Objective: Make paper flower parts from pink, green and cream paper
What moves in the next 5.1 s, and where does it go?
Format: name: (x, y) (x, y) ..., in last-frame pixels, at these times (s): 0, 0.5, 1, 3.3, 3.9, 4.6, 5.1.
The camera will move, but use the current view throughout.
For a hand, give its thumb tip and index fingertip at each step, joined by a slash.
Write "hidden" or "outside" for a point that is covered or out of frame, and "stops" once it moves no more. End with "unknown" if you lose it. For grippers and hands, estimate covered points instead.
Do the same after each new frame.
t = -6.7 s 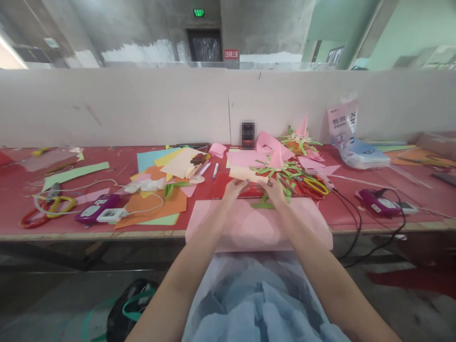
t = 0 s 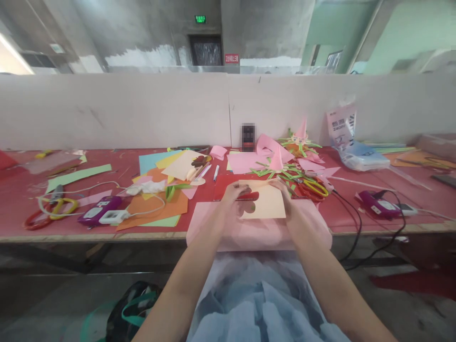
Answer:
cream paper sheet with cutouts: (264, 199) (258, 200) (259, 202) (258, 198) (255, 205) (258, 207) (258, 211)

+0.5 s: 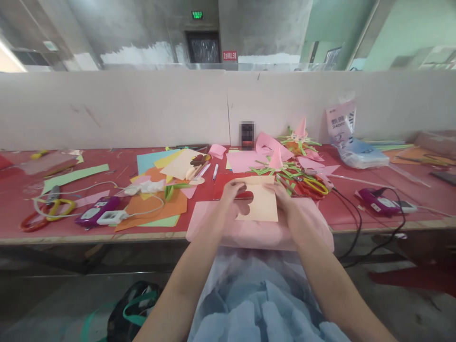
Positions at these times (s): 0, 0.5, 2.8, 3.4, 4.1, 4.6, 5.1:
cream paper sheet with cutouts: (259, 199) (259, 201) (258, 197) (255, 204) (258, 206) (258, 210) (256, 206)
right hand: (275, 195)/(276, 195) (269, 186)/(268, 186) (267, 178)/(266, 178) (257, 185)/(256, 187) (258, 185)/(256, 188) (256, 186)/(256, 189) (249, 183)/(254, 189)

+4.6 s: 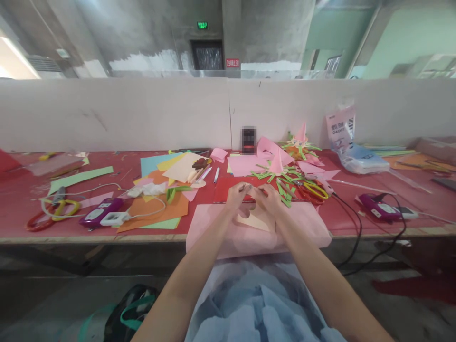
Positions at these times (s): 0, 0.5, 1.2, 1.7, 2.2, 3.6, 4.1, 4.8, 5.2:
cream paper sheet with cutouts: (258, 214) (256, 210) (252, 203) (255, 203) (258, 209) (257, 212) (256, 208) stops
left hand: (250, 186)/(249, 191) (246, 183)/(246, 189) (240, 180)/(239, 188) (242, 181)/(239, 189) (245, 182)/(243, 190) (246, 186)/(244, 191) (242, 183)/(241, 189) stops
right hand: (256, 190)/(257, 193) (250, 186)/(255, 193) (251, 188)/(258, 193) (254, 187)/(255, 193) (251, 190)/(253, 195) (247, 187)/(254, 192) (252, 188)/(258, 193) (254, 191)/(254, 197) (254, 192)/(256, 196)

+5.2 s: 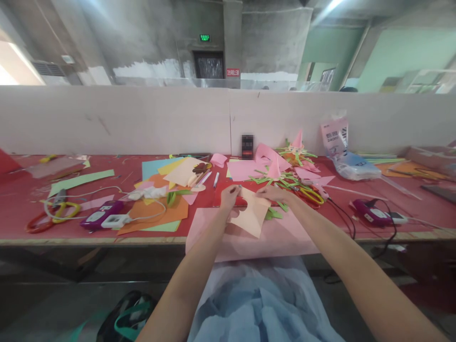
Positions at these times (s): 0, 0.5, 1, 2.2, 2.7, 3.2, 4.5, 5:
cream paper sheet with cutouts: (252, 211) (257, 204) (258, 202) (259, 180) (255, 179) (262, 183) (258, 187) (257, 187)
left hand: (240, 187)/(237, 193) (238, 185)/(237, 192) (238, 185)/(238, 187) (248, 193)/(248, 193) (247, 191)/(246, 193) (246, 190)/(245, 195) (249, 190)/(244, 195) (243, 188)/(240, 194)

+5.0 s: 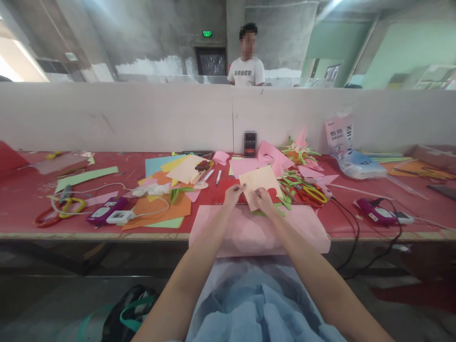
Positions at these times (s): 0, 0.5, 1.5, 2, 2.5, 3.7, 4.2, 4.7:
cream paper sheet with cutouts: (259, 184) (258, 185) (257, 185) (257, 185) (256, 185) (257, 183) (254, 178) (250, 175)
left hand: (245, 185)/(242, 191) (241, 183)/(237, 189) (237, 180)/(237, 183) unknown

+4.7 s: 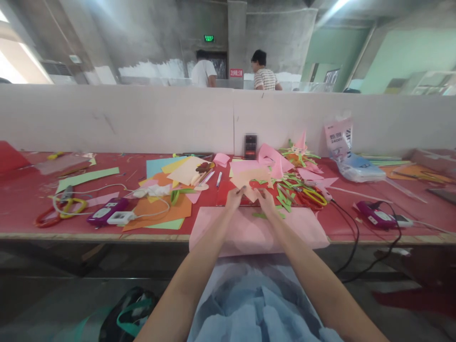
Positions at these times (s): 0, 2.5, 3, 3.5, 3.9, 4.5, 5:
cream paper sheet with cutouts: (251, 178) (241, 184) (242, 183) (249, 175) (251, 175) (240, 179) (241, 185)

